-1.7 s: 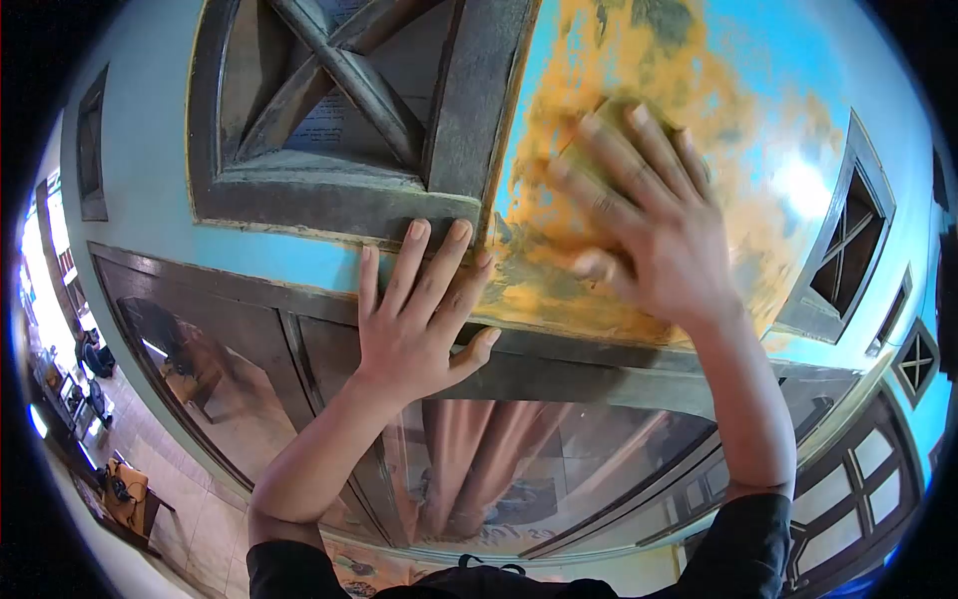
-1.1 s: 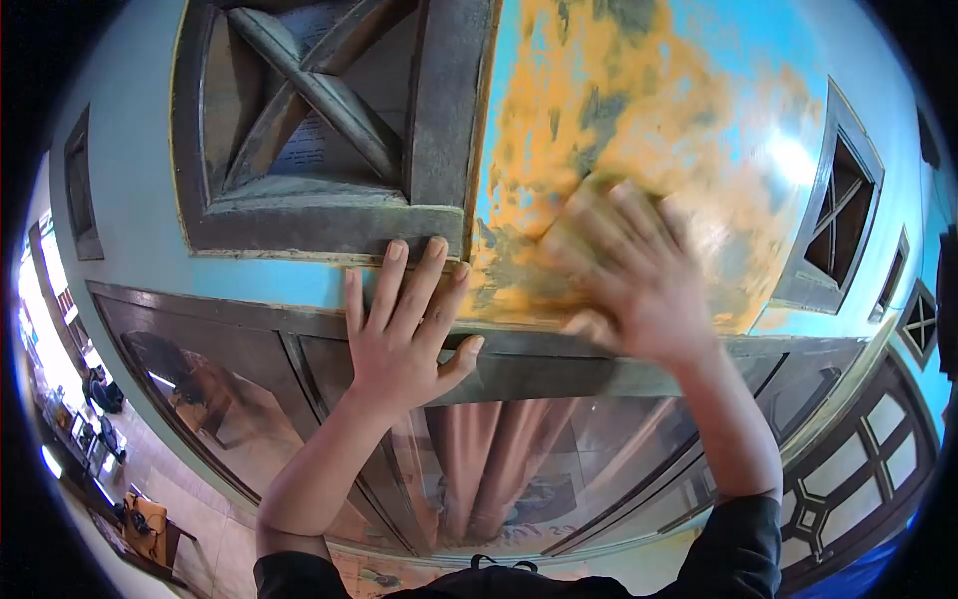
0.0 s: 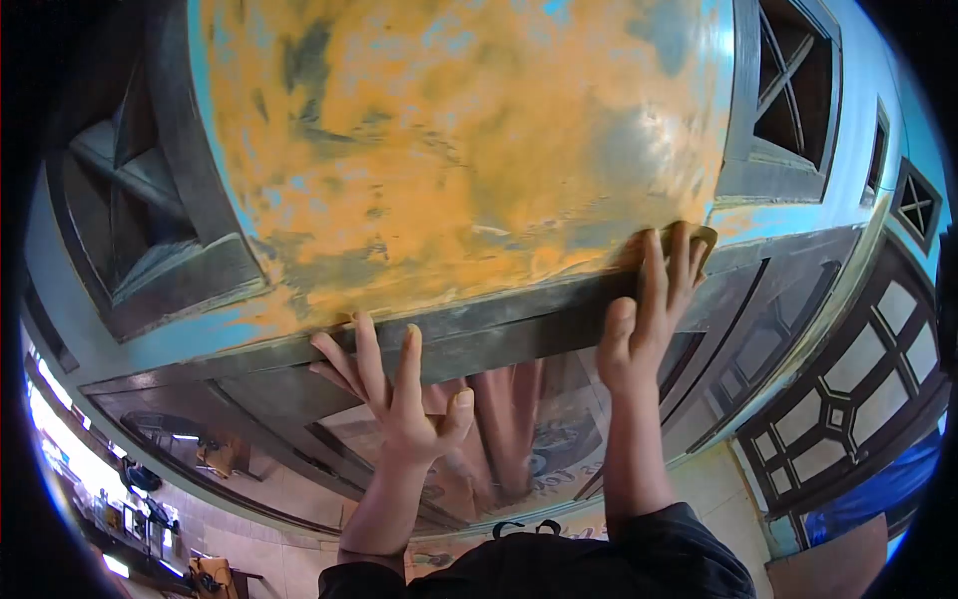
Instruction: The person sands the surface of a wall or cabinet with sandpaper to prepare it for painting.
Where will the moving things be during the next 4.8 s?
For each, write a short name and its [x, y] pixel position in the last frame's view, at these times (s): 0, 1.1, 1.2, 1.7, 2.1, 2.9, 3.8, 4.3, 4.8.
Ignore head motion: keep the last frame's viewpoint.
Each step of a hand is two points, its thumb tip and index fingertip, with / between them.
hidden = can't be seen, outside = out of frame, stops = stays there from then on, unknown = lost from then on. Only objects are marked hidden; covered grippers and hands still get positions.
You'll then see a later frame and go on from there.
olive-yellow sandpaper sheet: [674, 252] [723, 241] [739, 213] [733, 231] [718, 258] [726, 238] [774, 234] [798, 226] [793, 233]
left hand: [465, 387]/[411, 326] [506, 366]/[461, 305] [566, 335]/[537, 274] [604, 287]/[586, 241] [609, 295]/[585, 249] [611, 298]/[589, 246] [669, 297]/[700, 225] [701, 306]/[737, 247] [717, 290]/[757, 237]
right hand: [594, 303]/[629, 235] [643, 285]/[681, 225] [654, 259]/[691, 198] [657, 274]/[686, 219] [637, 298]/[673, 240] [650, 283]/[677, 224] [726, 260]/[752, 211] [766, 246]/[781, 209] [760, 253]/[780, 215]

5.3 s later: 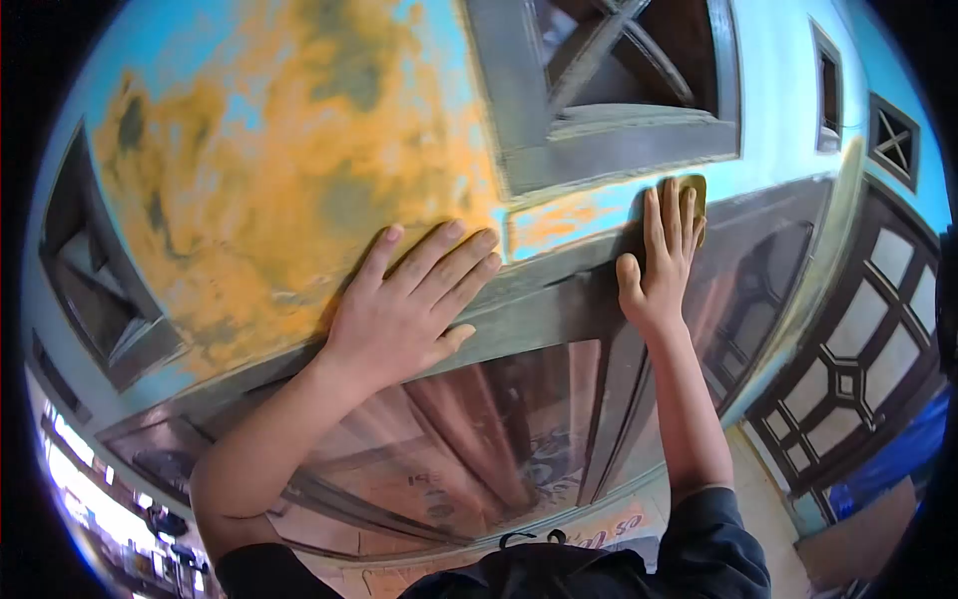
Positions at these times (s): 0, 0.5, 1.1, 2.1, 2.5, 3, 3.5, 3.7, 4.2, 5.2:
olive-yellow sandpaper sheet: [678, 204] [400, 51] [208, 55] outside [266, 12] [256, 57] [215, 190] [263, 270] [224, 273] [152, 241]
left hand: [458, 332]/[485, 262] [251, 261]/[230, 183] [148, 117]/[126, 67] [165, 172]/[122, 119] [180, 205]/[138, 148] [209, 249]/[169, 188] [180, 236]/[147, 181] [249, 341]/[223, 286] [220, 354]/[184, 305] [201, 350]/[171, 304]
right hand: [609, 252]/[645, 188] [353, 200]/[328, 104] [225, 157]/[176, 115] [239, 15]/outside [221, 80]/outside [243, 159]/[228, 71] [219, 287]/[187, 214] [275, 365]/[231, 310] [257, 360]/[207, 317] [173, 302]/[147, 244]

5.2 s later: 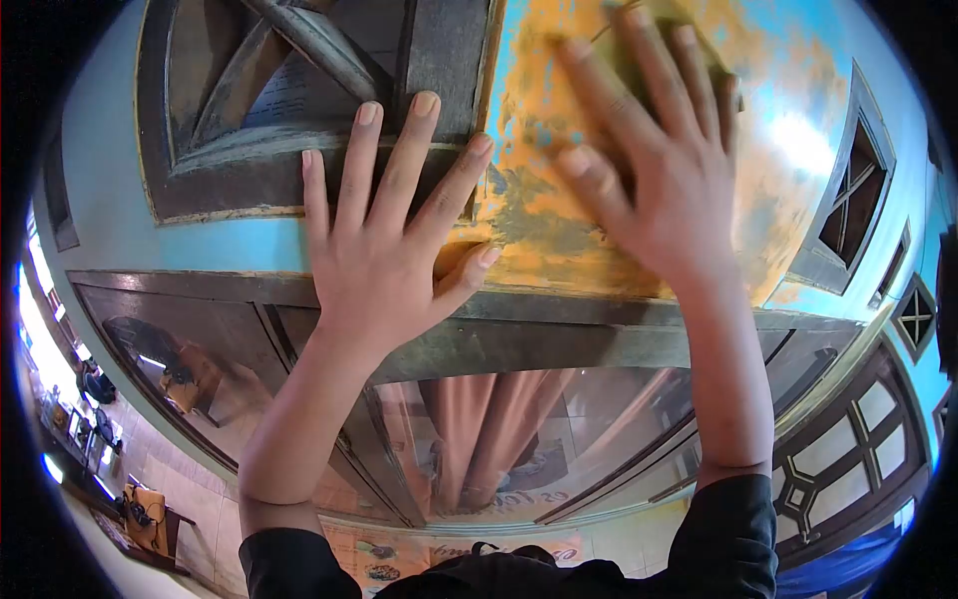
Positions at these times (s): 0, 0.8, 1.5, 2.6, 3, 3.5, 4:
olive-yellow sandpaper sheet: [659, 78] [604, 137] [597, 158] [584, 203] [655, 295] [755, 301] [736, 304]
left hand: [487, 236]/[468, 140] [482, 237]/[434, 133] unknown
right hand: [557, 150]/[572, 49] [531, 264]/[525, 148] [519, 287]/[506, 184] [499, 297]/[500, 210] [572, 350]/[619, 277] [692, 318]/[751, 281] [682, 342]/[724, 287]

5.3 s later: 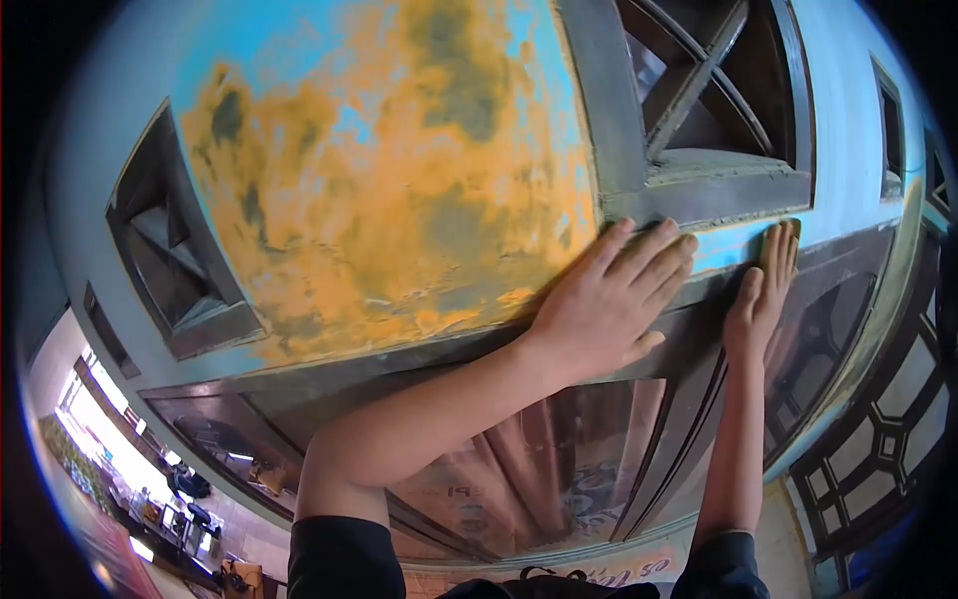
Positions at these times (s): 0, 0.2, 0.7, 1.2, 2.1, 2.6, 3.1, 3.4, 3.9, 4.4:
olive-yellow sandpaper sheet: [778, 243] [717, 264] [451, 4] [332, 31] [287, 46] [307, 24] [329, 2] outside [289, 118] [334, 253]
left hand: [651, 338]/[679, 264] [579, 356]/[615, 284] [256, 110]/[239, 56] [234, 102]/[207, 60] unknown
right hand: [754, 264]/[775, 222] [667, 313]/[700, 249] [403, 103]/[395, 23] [305, 130]/[293, 50] [277, 132]/[253, 60] [281, 40]/outside [282, 76]/outside [307, 18]/outside [298, 193]/[259, 134] [351, 327]/[312, 287]

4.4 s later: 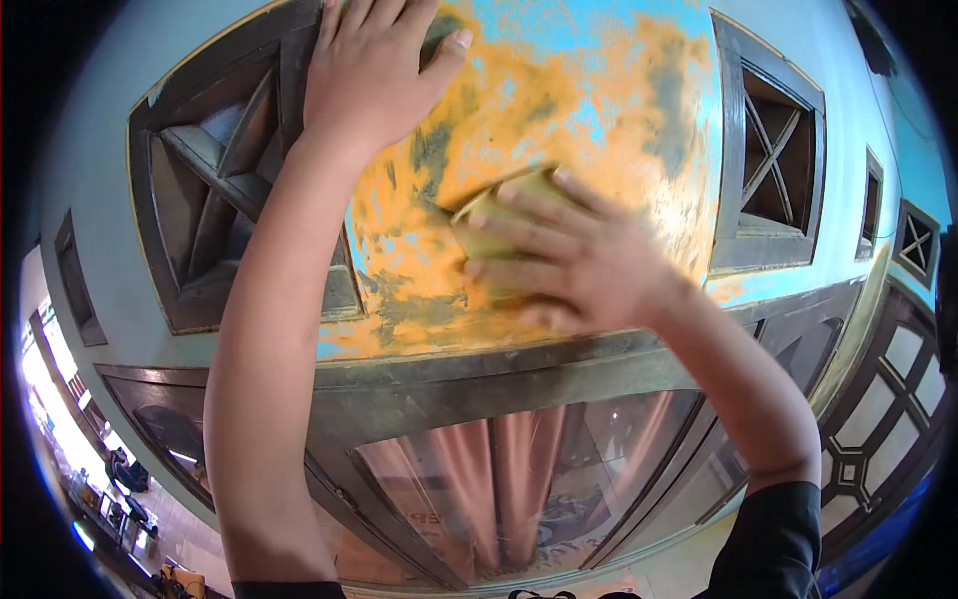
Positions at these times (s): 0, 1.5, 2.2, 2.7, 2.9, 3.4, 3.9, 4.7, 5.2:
olive-yellow sandpaper sheet: [521, 232] outside [601, 23] [589, 30] [565, 39] [574, 183] [577, 189] [534, 62] [563, 222]
left hand: [451, 30]/outside outside [624, 85]/[649, 21] [620, 114]/[635, 40] [590, 129]/[614, 63] [617, 273]/[635, 194] [604, 265]/[640, 189] [562, 154]/[579, 81] [571, 316]/[619, 244]
right hand: [520, 314]/[476, 263] [652, 92]/[658, 43] [701, 97]/[699, 36] [689, 94]/[691, 38] [682, 94]/[687, 39] [671, 93]/[676, 39] [646, 91]/[668, 41] [668, 87]/[683, 39] [656, 107]/[664, 61]

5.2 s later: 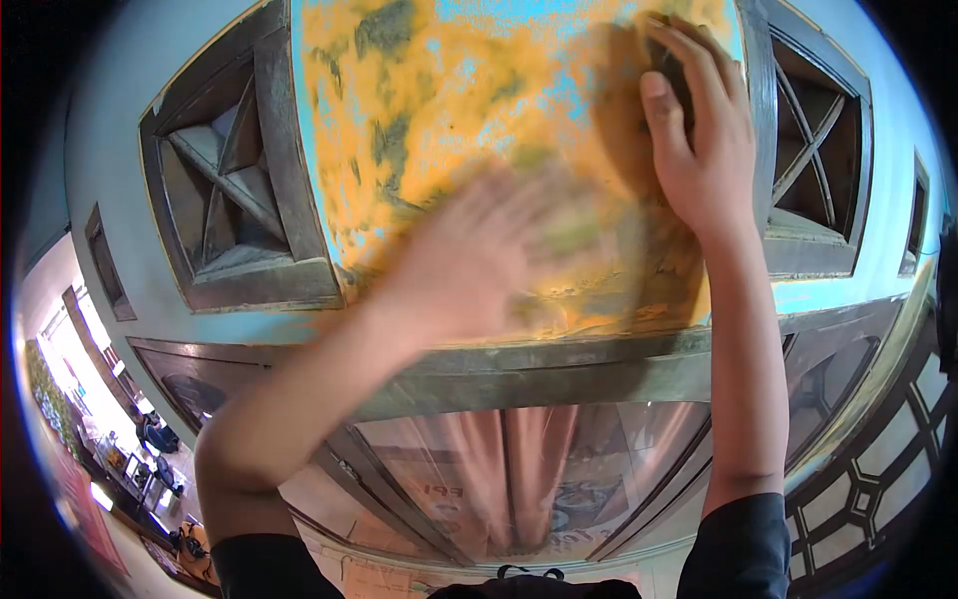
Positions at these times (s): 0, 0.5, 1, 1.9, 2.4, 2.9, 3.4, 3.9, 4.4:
olive-yellow sandpaper sheet: [546, 214] [479, 82] [572, 309] hidden hidden [365, 294] [318, 346] [261, 318] [298, 346]
left hand: [553, 320]/[610, 241] [499, 186]/[536, 101] [562, 367]/[618, 299] outside [676, 85]/[657, 5] [404, 334]/[396, 286] [373, 380]/[324, 331] [322, 364]/[270, 311] [367, 386]/[310, 333]
right hand: [649, 76]/[658, 20] [630, 226]/[627, 155] [662, 285]/[669, 224] [676, 291]/[690, 238] [728, 306]/[746, 245] [668, 317]/[689, 269] [572, 364]/[616, 307] [535, 363]/[610, 301] [488, 352]/[513, 287]

